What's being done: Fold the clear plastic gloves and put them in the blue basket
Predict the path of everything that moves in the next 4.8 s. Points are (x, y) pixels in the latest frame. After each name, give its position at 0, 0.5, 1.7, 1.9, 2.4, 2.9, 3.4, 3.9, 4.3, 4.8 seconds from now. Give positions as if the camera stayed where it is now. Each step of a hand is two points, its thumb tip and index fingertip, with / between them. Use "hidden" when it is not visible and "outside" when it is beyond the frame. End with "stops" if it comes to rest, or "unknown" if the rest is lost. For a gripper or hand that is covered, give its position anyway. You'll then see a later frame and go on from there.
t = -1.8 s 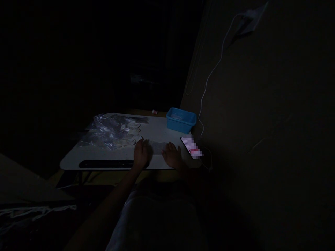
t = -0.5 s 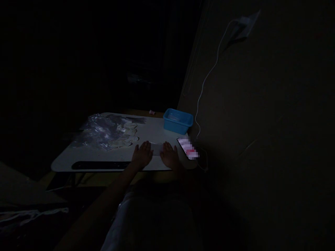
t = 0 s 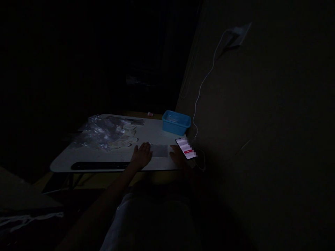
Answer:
clear plastic glove: (159, 151) (155, 152) (152, 156) (153, 156) (154, 155) stops
left hand: (151, 152)/(151, 145) (141, 145)/(142, 135) (145, 165)/(148, 162) (145, 163)/(147, 164) (147, 157)/(146, 152) (147, 157)/(146, 151) (146, 157)/(145, 151) (147, 157)/(146, 153) (146, 156)/(145, 151) (153, 160)/(151, 152)
right hand: (171, 152)/(169, 144) (167, 154)/(164, 149) (159, 162)/(157, 162) (160, 161)/(159, 164) (161, 158)/(158, 160) (159, 158)/(158, 159) stops

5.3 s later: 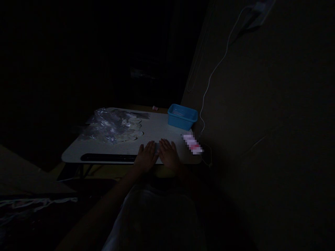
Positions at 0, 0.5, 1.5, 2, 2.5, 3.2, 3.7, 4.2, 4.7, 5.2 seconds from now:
right hand: (159, 151)/(158, 142) (153, 152)/(154, 143) (162, 149)/(165, 142) (153, 151)/(154, 143) (154, 150)/(156, 143) (155, 150)/(154, 143) (153, 151)/(154, 144) (160, 147)/(161, 139) (152, 151)/(152, 144) (164, 150)/(164, 142)

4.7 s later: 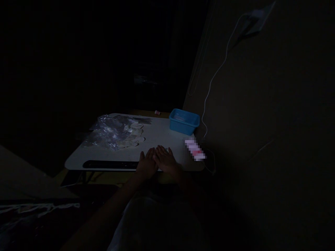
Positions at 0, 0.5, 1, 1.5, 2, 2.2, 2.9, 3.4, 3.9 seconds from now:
left hand: (158, 161)/(158, 151) (159, 161)/(157, 151) (158, 161)/(157, 151) (158, 161)/(157, 148) (151, 153)/(152, 149) (153, 154)/(154, 147) (158, 164)/(161, 154) stops
right hand: (154, 157)/(154, 150) (166, 156)/(166, 147) (165, 160)/(159, 154) (164, 158)/(162, 158) (166, 149)/(161, 149) (168, 148)/(164, 145) (156, 161)/(158, 152) (169, 156)/(171, 149) (161, 161)/(163, 152)

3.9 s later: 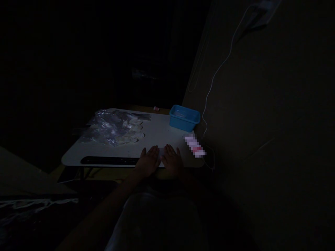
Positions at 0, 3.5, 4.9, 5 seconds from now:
left hand: (160, 159)/(161, 150) (147, 121)/(148, 117) (125, 121)/(125, 115) (128, 118)/(127, 110)

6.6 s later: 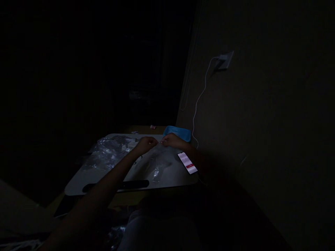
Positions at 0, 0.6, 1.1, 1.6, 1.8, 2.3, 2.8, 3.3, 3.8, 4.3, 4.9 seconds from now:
clear plastic glove: (158, 162) (160, 161) (164, 160) (162, 155) (163, 140) (156, 154) (159, 161) stops
left hand: (157, 143)/(157, 144) (153, 148)/(154, 144) (148, 150)/(151, 151) (151, 144)/(149, 145) (148, 134)/(148, 136) (145, 165)/(148, 164) (152, 163)/(153, 163) (157, 170)/(154, 161) (159, 171)/(156, 162) (147, 162)/(149, 157) (157, 169)/(154, 161)
right hand: (162, 144)/(161, 146) (168, 144)/(167, 146) (174, 141)/(173, 143) (170, 135)/(170, 138) (172, 130)/(169, 131) (169, 167)/(166, 167) (165, 165)/(162, 158) (168, 164)/(169, 158) (161, 164)/(162, 158) (167, 164)/(167, 157) (167, 165)/(166, 158)

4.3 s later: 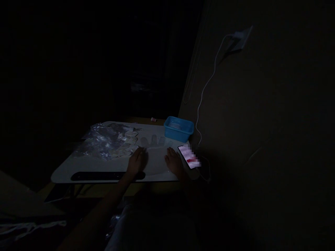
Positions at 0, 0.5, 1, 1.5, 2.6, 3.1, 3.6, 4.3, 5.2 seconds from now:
left hand: (144, 153)/(146, 148) (154, 161)/(152, 153) (155, 164)/(154, 155) (151, 161)/(153, 155) (150, 156)/(153, 154) (158, 147)/(160, 145) (162, 140)/(159, 139) unknown

